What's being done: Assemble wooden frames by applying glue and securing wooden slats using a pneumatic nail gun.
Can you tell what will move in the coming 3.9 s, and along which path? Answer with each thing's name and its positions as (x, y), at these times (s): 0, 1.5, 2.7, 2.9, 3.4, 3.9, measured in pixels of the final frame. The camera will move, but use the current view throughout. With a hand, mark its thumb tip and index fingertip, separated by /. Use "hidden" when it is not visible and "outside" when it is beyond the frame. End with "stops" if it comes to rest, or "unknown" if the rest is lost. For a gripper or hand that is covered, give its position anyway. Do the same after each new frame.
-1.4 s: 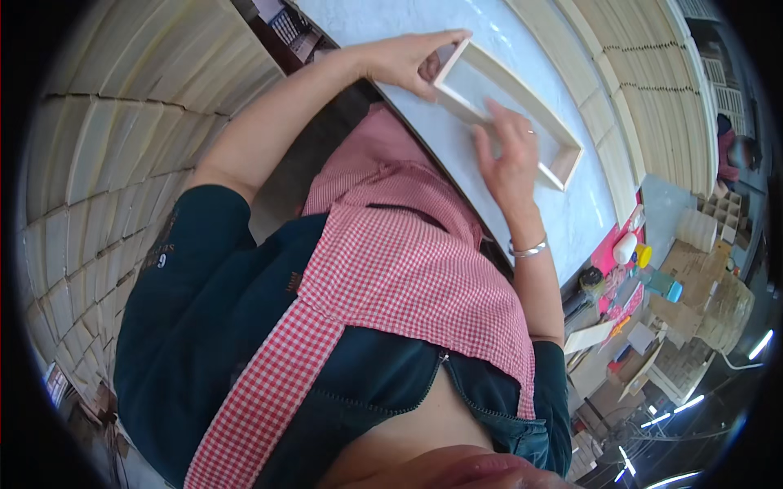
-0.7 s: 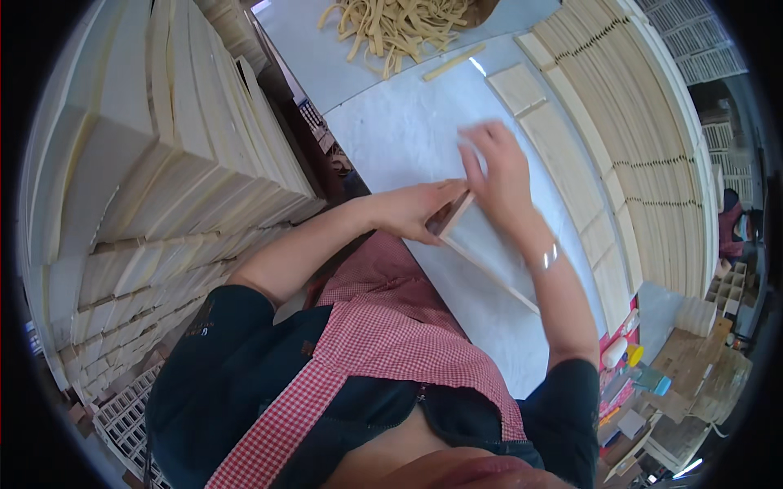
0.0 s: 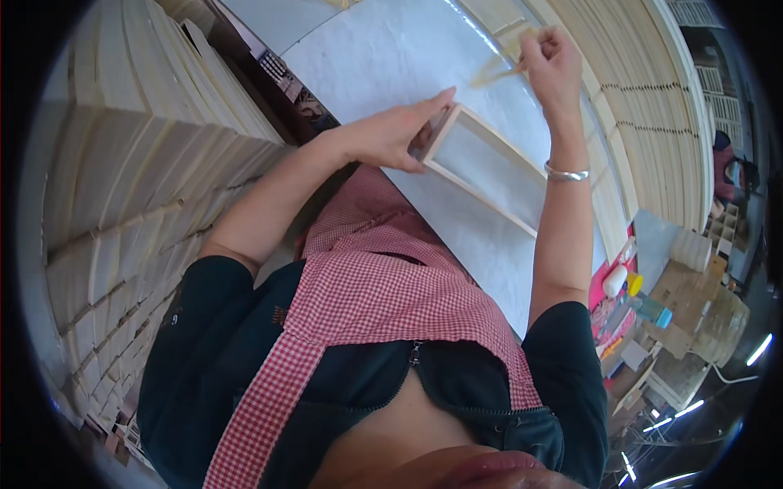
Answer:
rectangular wooden frame: (489, 169) (501, 169) (497, 175) (494, 173) (495, 173) (509, 187)
tan rubber band: (499, 67) (501, 183) hidden hidden hidden hidden
left hand: (417, 169)/(451, 95) (419, 155)/(452, 94) (404, 147)/(437, 99) (403, 165)/(427, 128) (414, 151)/(415, 141) (433, 141)/(439, 119)
right hand: (512, 41)/(516, 46) (492, 229)/(491, 228) (492, 162)/(518, 136) (488, 161)/(514, 133) (487, 158)/(515, 134) (551, 248)/(560, 240)

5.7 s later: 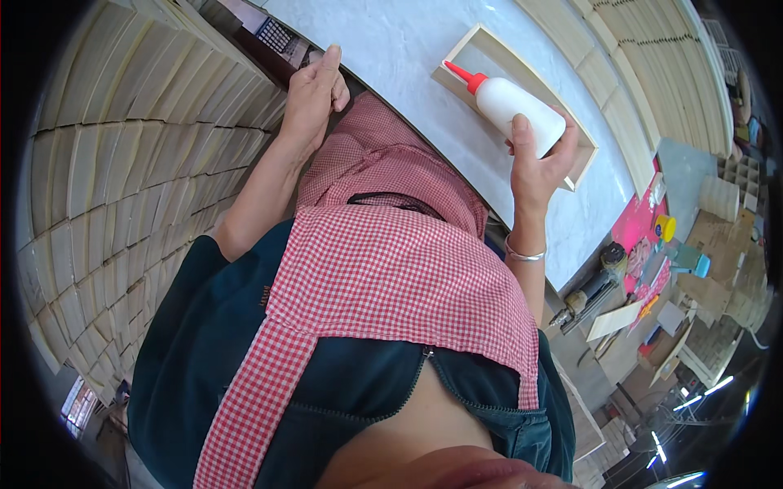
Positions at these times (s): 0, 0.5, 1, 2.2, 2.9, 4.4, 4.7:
white glue bottle with red nozzle: (516, 111) (530, 86) (551, 85) (614, 196) (603, 233) (572, 211) (586, 236)
left hand: (335, 53)/(341, 81) (332, 57)/(339, 72) (341, 63)/(346, 76) (350, 46)/(344, 81) (362, 50)/(359, 73) (359, 48)/(349, 91) (370, 48)/(360, 89)
right hand: (515, 119)/(546, 108) (524, 90)/(562, 86) (543, 90)/(582, 92) (613, 196)/(632, 207) (603, 234)/(622, 243) (572, 213)/(597, 217) (585, 238)/(606, 246)

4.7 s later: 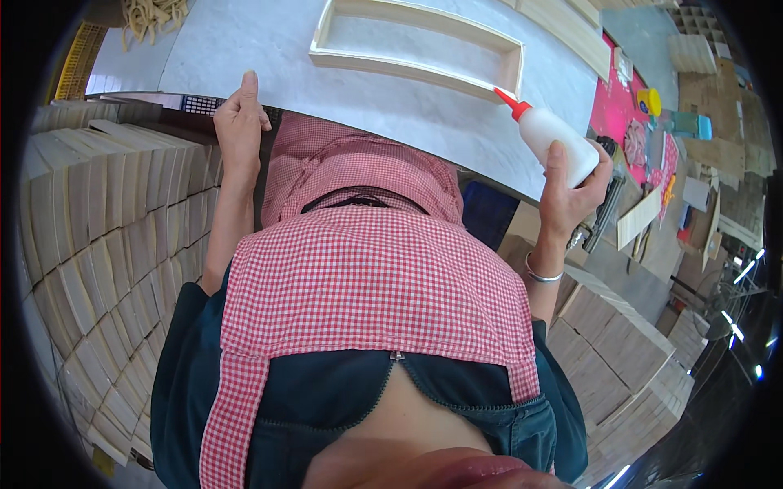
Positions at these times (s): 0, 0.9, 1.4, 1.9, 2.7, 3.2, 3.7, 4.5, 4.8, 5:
white glue bottle with red nozzle: (554, 142) (618, 126) (627, 110) stops
thin striped wooden panel: (639, 218) (639, 218) (639, 218) (654, 215) (403, 36) (406, 36) (404, 35) (422, 40) (421, 38) (428, 41)
left hand: (250, 74)/(263, 112) (250, 78)/(256, 85) (219, 71)/(219, 63) (230, 71)/(228, 61) (313, 65)/(306, 52) (322, 55)/(316, 50) (316, 60)/(313, 55) (308, 59)/(302, 51) (307, 62)/(299, 52) (325, 49)/(312, 26)
right hand: (553, 144)/(583, 142) (616, 130)/(630, 147) (636, 131)/(643, 147) (634, 216)/(631, 237) (495, 78)/(496, 21) (486, 85)/(491, 32) (480, 89)/(480, 32) (517, 106)/(520, 105) (519, 103)/(520, 103) (518, 106)/(519, 111)

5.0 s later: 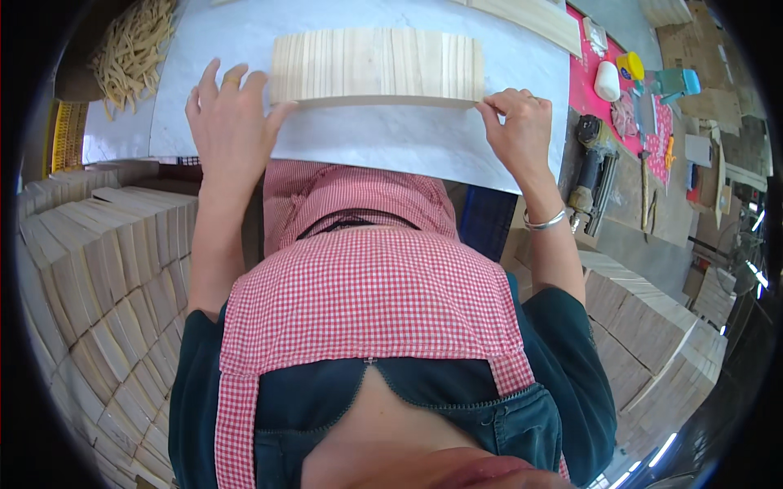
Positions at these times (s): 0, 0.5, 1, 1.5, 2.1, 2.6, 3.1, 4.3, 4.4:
yellow pneumatic nail gun: (591, 161) (591, 161) (591, 161) (591, 161) (591, 161) (591, 161) (589, 154) (550, 138) (551, 137)
left hand: (284, 97)/(265, 78) (444, 103)/(433, 71) (441, 105)/(433, 74) (450, 106)/(437, 74) (452, 103)/(440, 73) (458, 100)/(446, 71) (463, 101)/(449, 70) (466, 96)/(458, 67) (467, 96)/(459, 67)
right hand: (485, 105)/(486, 110) (481, 106)/(480, 108) (467, 52)/(467, 55) (469, 56)/(469, 58) (478, 63)/(477, 61) (481, 113)/(479, 110) (572, 150)/(592, 140) (531, 150)/(542, 159) (531, 150)/(541, 158)

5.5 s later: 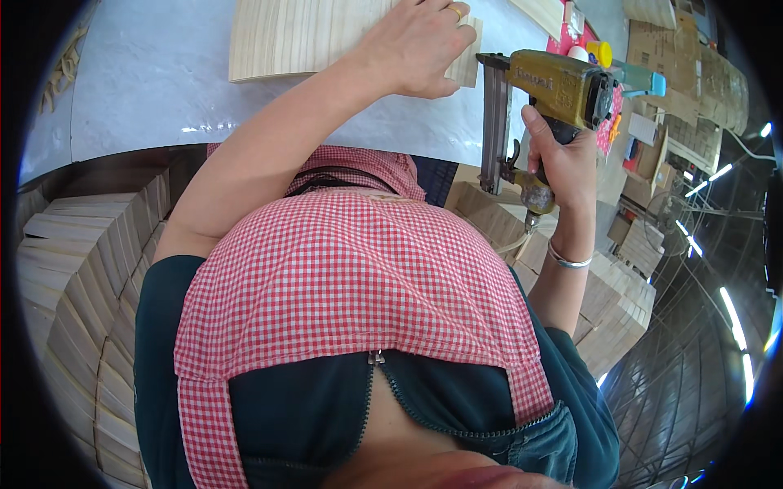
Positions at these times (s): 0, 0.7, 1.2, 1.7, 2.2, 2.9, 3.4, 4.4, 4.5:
rectangular wooden frame: hidden hidden hidden (375, 75) (429, 80) (383, 73) (332, 50) stops
thin striped wooden panel: (350, 37) (350, 37) (350, 37) (378, 29) (434, 39) (417, 34) (362, 13) stops
yellow pneumatic nail gun: (547, 105) (560, 68) (557, 61) (561, 116) (532, 129) (491, 121) (437, 116) (427, 58) (425, 56)
left hand: (457, 76)/(457, 44) (439, 60)/(443, 34) (440, 72)/(449, 39) (277, 78)/(276, 34) (356, 72)/(351, 35) (331, 79)/(322, 38) (333, 79)/(330, 33) (270, 69)/(263, 34) (268, 68)/(259, 33)
right hand: (526, 114)/(530, 120) (540, 77)/(546, 96) (540, 69)/(547, 87) (545, 120)/(549, 131) (509, 133)/(515, 135) (471, 136)/(483, 132) (421, 139)/(440, 120) (415, 94)/(438, 76) (415, 92)/(438, 76)

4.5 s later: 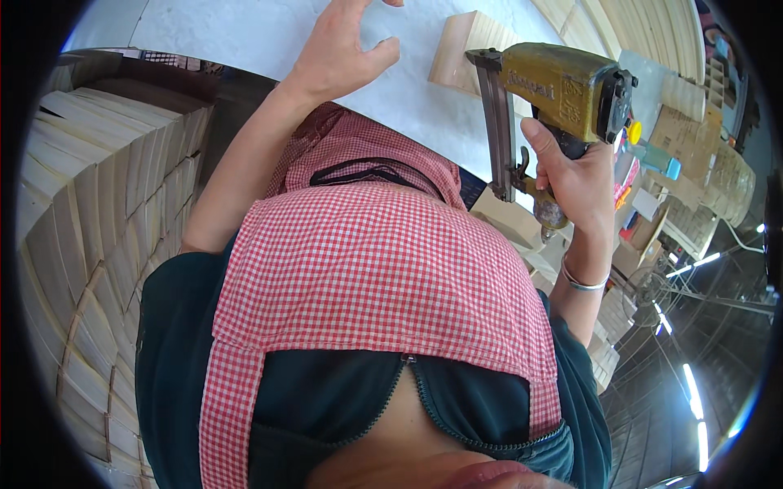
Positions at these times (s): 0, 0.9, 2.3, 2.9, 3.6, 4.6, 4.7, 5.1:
rectangular wooden frame: (455, 65) (455, 65) (507, 91) (523, 92) outside outside (147, 473) hidden
thin striped wooden panel: (499, 43) (499, 43) (522, 82) (549, 67) outside hidden hidden hidden
yellow pneumatic nail gun: (553, 106) (574, 61) (612, 112) (607, 172) hidden hidden hidden (577, 207)
right hand: (523, 126)/(535, 119) (547, 78)/(557, 84) (592, 115)/(593, 130) (591, 179)/(602, 174) (567, 133)/(578, 128) (482, 71)/(488, 57) (483, 73)/(490, 58) (471, 94)/(482, 73)

